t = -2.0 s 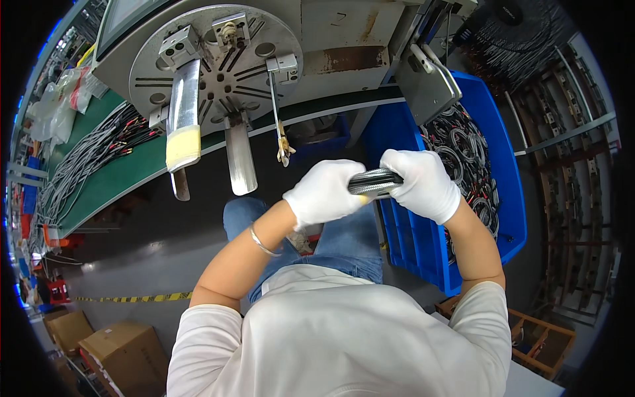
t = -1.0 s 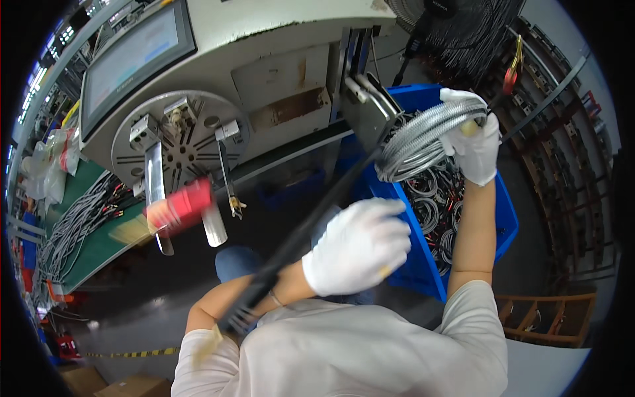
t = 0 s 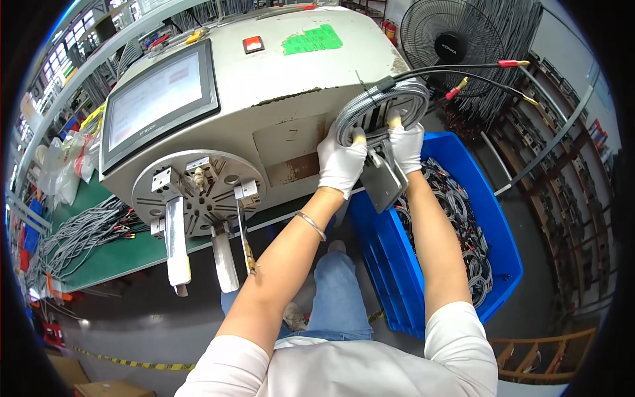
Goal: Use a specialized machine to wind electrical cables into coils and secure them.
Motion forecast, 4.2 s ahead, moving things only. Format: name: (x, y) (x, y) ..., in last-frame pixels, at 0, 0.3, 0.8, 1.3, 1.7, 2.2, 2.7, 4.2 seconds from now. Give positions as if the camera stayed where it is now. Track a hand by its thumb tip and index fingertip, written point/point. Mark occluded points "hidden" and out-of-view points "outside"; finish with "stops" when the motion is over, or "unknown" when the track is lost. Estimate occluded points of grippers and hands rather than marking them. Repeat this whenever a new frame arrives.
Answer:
grey braided cable with red and black plugs: (382, 107) (389, 115) (453, 202) hidden hidden hidden hidden hidden
grey braided cable with red and black plugs: hidden hidden hidden hidden (93, 254) (55, 227) (84, 307) (154, 223)
left hand: (358, 128)/(354, 134) (362, 132)/(358, 131) (375, 263)/(371, 245) (116, 243)/(112, 237) (109, 234)/(110, 232) (54, 170)/(51, 164) (258, 285)/(253, 271) (153, 228)/(159, 222)
right hand: (388, 112)/(388, 120) (394, 111)/(390, 118) (477, 176)/(469, 170) (487, 231)/(485, 234) (464, 245)/(460, 250) (436, 200)/(433, 199) (331, 302)/(326, 277) (288, 211)/(284, 196)

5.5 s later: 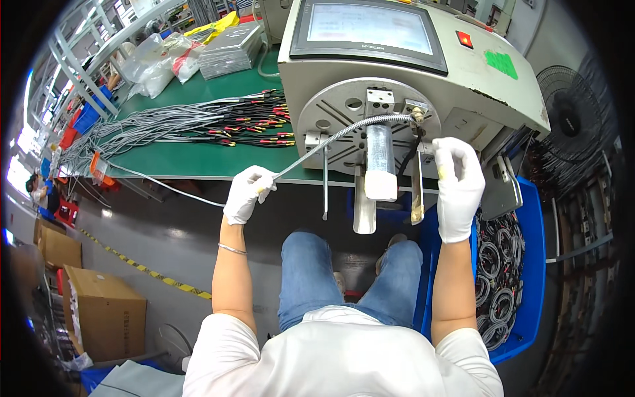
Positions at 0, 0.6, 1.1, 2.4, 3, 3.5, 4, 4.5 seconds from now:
grey braided cable with red and black plugs: (313, 152) (328, 142) (369, 155) (371, 169) (370, 168) (374, 274) (388, 270) (439, 284)
left hand: (269, 178)/(270, 178) (264, 177)/(264, 178) (259, 187)/(258, 187) (325, 195)/(320, 148) (355, 193)/(318, 140) (355, 273)/(365, 263) (381, 270)/(377, 267) (428, 267)/(425, 268)
right hand: (440, 151)/(438, 146) (480, 195)/(475, 191) (487, 194)/(480, 193) (457, 168)/(453, 159) (392, 184)/(409, 128) (375, 277)/(375, 263) (383, 273)/(388, 266) (445, 260)/(448, 244)

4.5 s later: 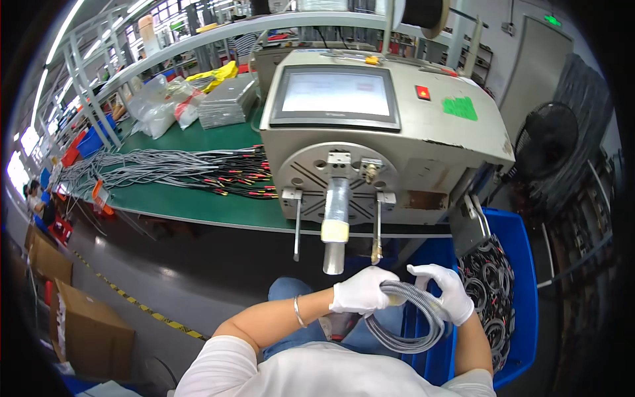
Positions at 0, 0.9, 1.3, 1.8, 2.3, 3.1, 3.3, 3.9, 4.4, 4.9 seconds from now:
grey braided cable with red and black plugs: (407, 316) (494, 216) (477, 207) (471, 263) (474, 318) (447, 333) (445, 335) (435, 299) (427, 307) (418, 309)
left hand: (397, 301)/(394, 303) (480, 211)/(477, 195) (465, 186)/(460, 184) (459, 225)/(462, 213) (424, 274)/(432, 254) (440, 316)/(459, 300) (439, 317)/(458, 303) (429, 315)/(432, 273) (422, 307)/(417, 298) (410, 314)/(404, 306)
right hand: (409, 293)/(412, 280) (487, 197)/(489, 193) (464, 193)/(462, 191) (487, 211)/(486, 216) (504, 273)/(504, 285) (444, 340)/(471, 323) (443, 341)/(468, 325) (454, 291)/(452, 278) (432, 304)/(431, 296) (421, 315)/(427, 311)

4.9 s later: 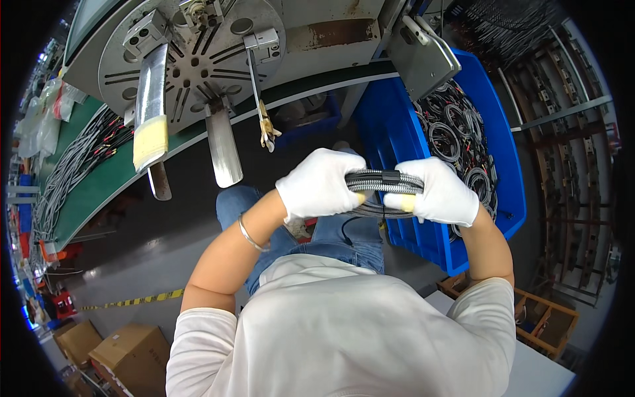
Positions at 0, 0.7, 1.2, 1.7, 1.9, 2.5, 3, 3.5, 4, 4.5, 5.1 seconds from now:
grey braided cable with red and black plugs: (384, 188) (392, 162) (447, 137) (474, 49) (447, 10) (421, 8) (428, 1) (440, 159) (394, 180) (389, 187) (380, 185)
left hand: (375, 198)/(363, 187) (397, 192)/(382, 203) (450, 135)/(445, 103) (458, 100)/(447, 71) (450, 45)/(437, 37) (397, 9)/(389, 9) (403, 7)/(395, 4) (395, 167)/(379, 130) (378, 236)/(382, 180) (381, 242)/(393, 176) (395, 251)/(409, 228)
right hand: (390, 197)/(398, 189) (394, 134)/(398, 129) (436, 110)/(436, 93) (486, 31)/(470, 23) (472, 8)/(456, 8) (431, 3)/(425, 11) (436, 0)/(430, 7) (508, 158)/(478, 145) (449, 141)/(404, 128) (435, 136)/(396, 126) (413, 161)/(376, 172)

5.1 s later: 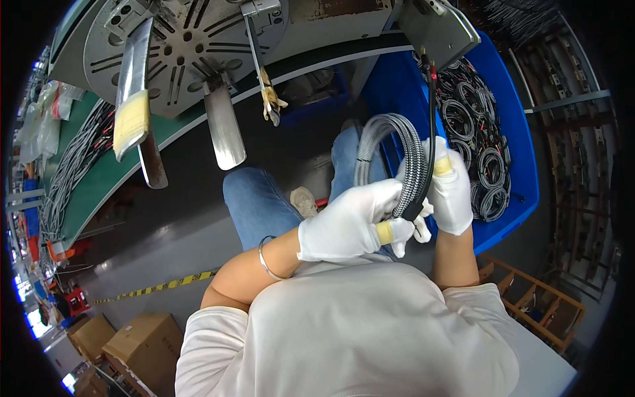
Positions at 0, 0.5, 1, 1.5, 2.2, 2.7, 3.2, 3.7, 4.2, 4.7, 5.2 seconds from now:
grey braided cable with red and black plugs: (397, 164) (384, 165) (391, 218) (376, 196) (368, 198) (372, 154) (251, 210) (276, 225) (221, 217) (244, 246) (274, 246)
grey-handled wire cutters: hidden hidden hidden hidden hidden hidden hidden hidden (328, 83) (432, 246) (340, 186)
left hand: (414, 236)/(428, 211) (399, 192)/(399, 156) (384, 189)/(401, 181) (321, 115)/(397, 146) (353, 140)/(385, 143) (388, 179)/(387, 108) (255, 219)/(252, 189) (265, 231)/(277, 208) (222, 233)/(216, 211) (246, 235)/(247, 208) (274, 237)/(279, 207)
right hand: (432, 137)/(391, 149) (473, 131)/(440, 111) (400, 51)/(385, 59) (418, 70)/(387, 82) (418, 100)/(388, 100) (421, 90)/(414, 100) unknown

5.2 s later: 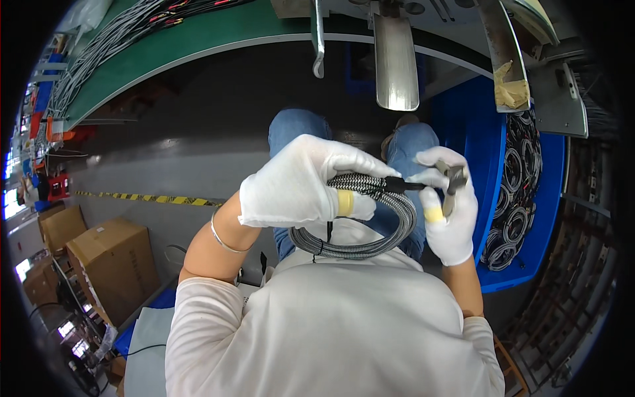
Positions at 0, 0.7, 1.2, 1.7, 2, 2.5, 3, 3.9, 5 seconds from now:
grey braided cable with red and black plugs: (353, 214) (367, 204) (362, 210) (356, 205) (356, 206) (364, 211) (410, 154) (405, 156) (375, 131)
grey-handled wire cutters: (453, 187) (461, 211) (443, 171) (472, 176) (428, 181) (417, 174) (463, 172) (438, 164) (465, 191)
left hand: (370, 207)/(390, 177) (325, 188)/(382, 167) (361, 203)/(396, 182) (370, 192)/(388, 179) (371, 192)/(386, 178) (367, 201)/(385, 192) (394, 194)/(362, 117) (434, 188)/(421, 100) (428, 179)/(451, 127)
right hand: (412, 193)/(420, 168) (428, 213)/(423, 206) (430, 189)/(416, 195) (451, 197)/(459, 190) (422, 195)/(426, 186) (399, 183)/(403, 177) (426, 190)/(430, 186) (448, 185)/(439, 195) (470, 229)/(475, 175)

